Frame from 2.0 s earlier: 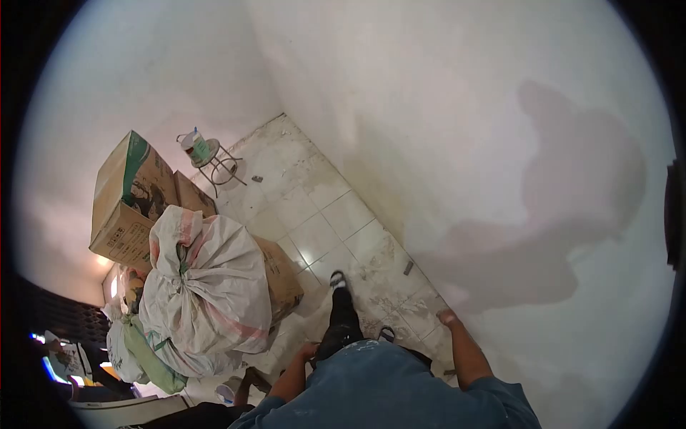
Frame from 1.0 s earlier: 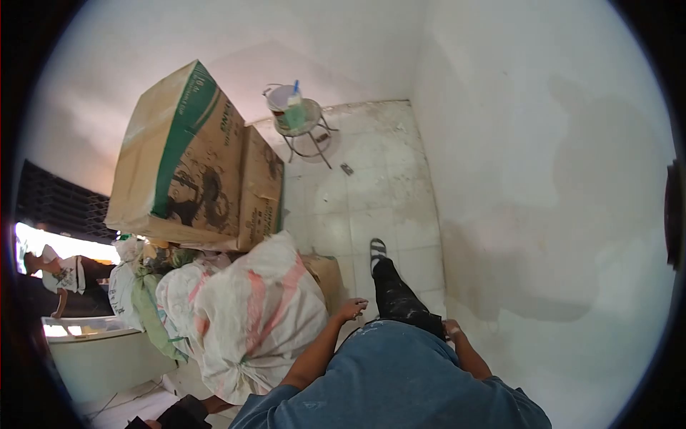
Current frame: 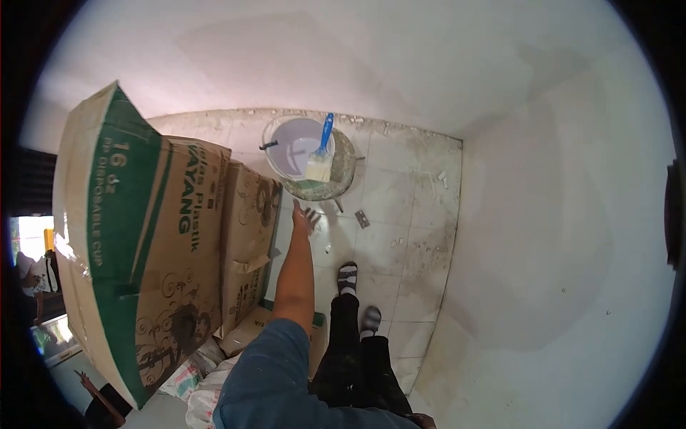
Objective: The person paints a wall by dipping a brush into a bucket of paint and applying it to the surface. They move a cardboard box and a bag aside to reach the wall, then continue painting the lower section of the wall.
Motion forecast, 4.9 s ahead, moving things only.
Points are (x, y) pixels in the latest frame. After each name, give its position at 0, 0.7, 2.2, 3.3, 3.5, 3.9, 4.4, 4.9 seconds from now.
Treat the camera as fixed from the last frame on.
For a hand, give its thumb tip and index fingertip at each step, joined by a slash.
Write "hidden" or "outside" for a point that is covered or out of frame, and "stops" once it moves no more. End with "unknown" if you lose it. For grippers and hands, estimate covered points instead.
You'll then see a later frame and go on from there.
round metal stool: (325, 169) (335, 180) (400, 308) (393, 329) stops
clear plastic scrap: hidden hidden hidden (382, 406) (382, 406) (382, 406) (366, 411) outside
left hand: (293, 198)/(299, 204) (311, 202)/(322, 199) (375, 329)/(379, 323) (372, 366)/(372, 359) (364, 408)/(365, 404) (350, 427)/(350, 424) (341, 426)/(342, 425) outside
right hand: (417, 417)/(413, 414) (411, 423)/(409, 416) outside outside (381, 428)/(382, 427) (381, 394)/(388, 397) (357, 410)/(357, 410) outside

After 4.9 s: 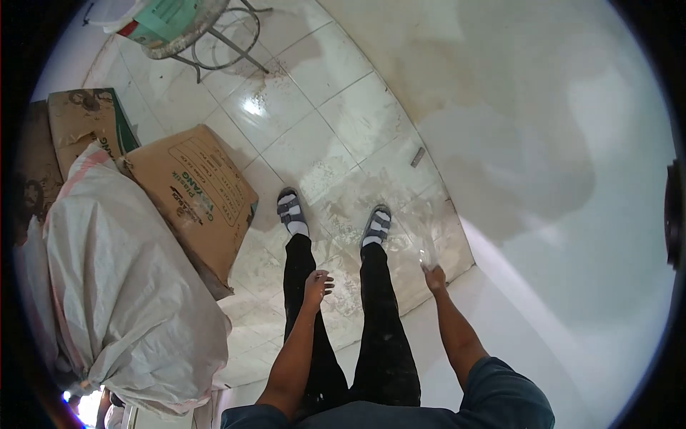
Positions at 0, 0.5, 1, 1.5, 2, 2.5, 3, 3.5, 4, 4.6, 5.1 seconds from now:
paint bucket: (145, 16) (145, 16) (145, 16) (145, 16) (145, 16) (160, 3) (135, 4) (121, 1) outside hidden hidden
left hand: (326, 274)/(328, 273) (301, 302)/(306, 299) (125, 196)/(146, 185) unknown
right hand: (423, 264)/(431, 266) (434, 342)/(430, 346) (413, 340)/(412, 338) (472, 225)/(466, 229) (416, 84)/(404, 96) outside outside (324, 33)/(358, 55) (329, 80)/(354, 89) (340, 96)/(362, 110) (366, 54)/(377, 71)

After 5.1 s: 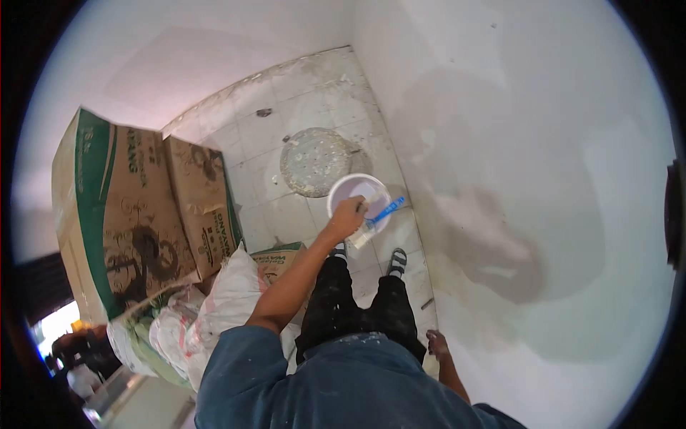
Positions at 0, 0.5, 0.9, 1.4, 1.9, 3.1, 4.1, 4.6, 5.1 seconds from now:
paint bucket: (359, 204) (367, 216) (358, 209) stops
blue-handled paintbrush: (374, 222) (374, 222) (374, 222) (374, 222) (372, 226) (368, 209) stops
left hand: (367, 204)/(364, 207) (374, 217)/(373, 217) (357, 210)/(357, 208) (366, 227)/(366, 218) (366, 219)/(363, 218) (357, 207)/(354, 207) (348, 216)/(349, 216) (355, 208)/(352, 208) (352, 207)/(351, 208)
right hand: (426, 336)/(427, 333) (441, 339)/(441, 337) (445, 322)/(446, 317) (408, 299)/(411, 292) (390, 281)/(390, 275) (376, 266)/(376, 264) stops

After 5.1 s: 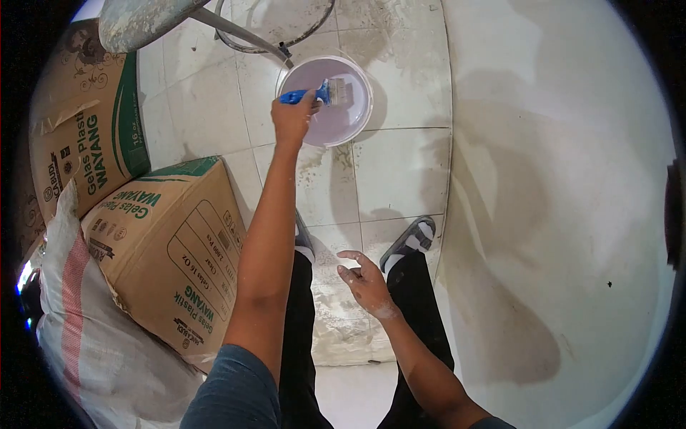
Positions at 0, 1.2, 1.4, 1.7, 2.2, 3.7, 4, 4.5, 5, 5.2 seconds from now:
blue-handled paintbrush: (320, 94) (316, 109) (335, 110) (330, 123) (300, 143) (298, 142) (301, 140) (307, 124) stops
left hand: (311, 93)/(311, 95) (303, 114)/(306, 112) (332, 118)/(331, 114) (315, 130)/(317, 126) (283, 169)/(287, 163) (287, 175)/(280, 171) (293, 173)/(290, 158) (299, 154)/(298, 148) stops

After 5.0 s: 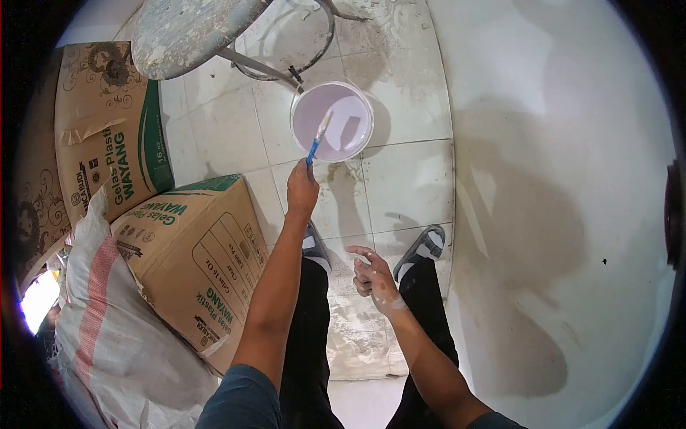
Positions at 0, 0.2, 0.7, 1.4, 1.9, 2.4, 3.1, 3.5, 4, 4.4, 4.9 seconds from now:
blue-handled paintbrush: (316, 140) (314, 144) (372, 165) (412, 143) (422, 129) (420, 119) (436, 128) (434, 143) (425, 143) (427, 129) (440, 117)
left hand: (308, 166)/(309, 161) (308, 169)/(306, 162) (366, 194)/(377, 181) (399, 137)/(403, 139) (422, 122)/(418, 123) (429, 116)/(426, 113) (442, 124)/(440, 122) (438, 139)/(436, 136) (432, 139)/(430, 137) (432, 126)/(431, 124) (448, 115)/(446, 112)
right hand: (355, 260)/(349, 251) (356, 264)/(350, 254) (382, 279)/(376, 273) (363, 289)/(365, 289) (370, 290)/(371, 290) (385, 281)/(385, 281) (381, 276)/(381, 278) (376, 287)/(375, 289) (373, 289)/(373, 290) (374, 291)/(373, 285) (374, 285)/(372, 281)

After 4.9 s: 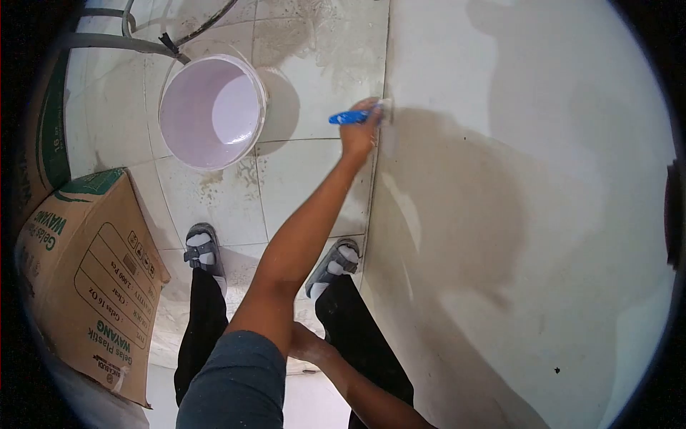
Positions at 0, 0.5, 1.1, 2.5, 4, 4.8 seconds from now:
blue-handled paintbrush: (368, 114) (383, 163) (392, 139) (376, 167) (453, 180) (369, 161)
left hand: (379, 112)/(377, 108) (395, 164)/(392, 158) (406, 141)/(401, 139) (393, 165)/(389, 167) (472, 185)/(472, 185) (384, 158)/(381, 160)
right hand: (261, 337)/(261, 325) (264, 337)/(265, 330) (261, 342)/(260, 332) (268, 346)/(262, 337) (258, 350)/(253, 336) (257, 351)/(251, 344)

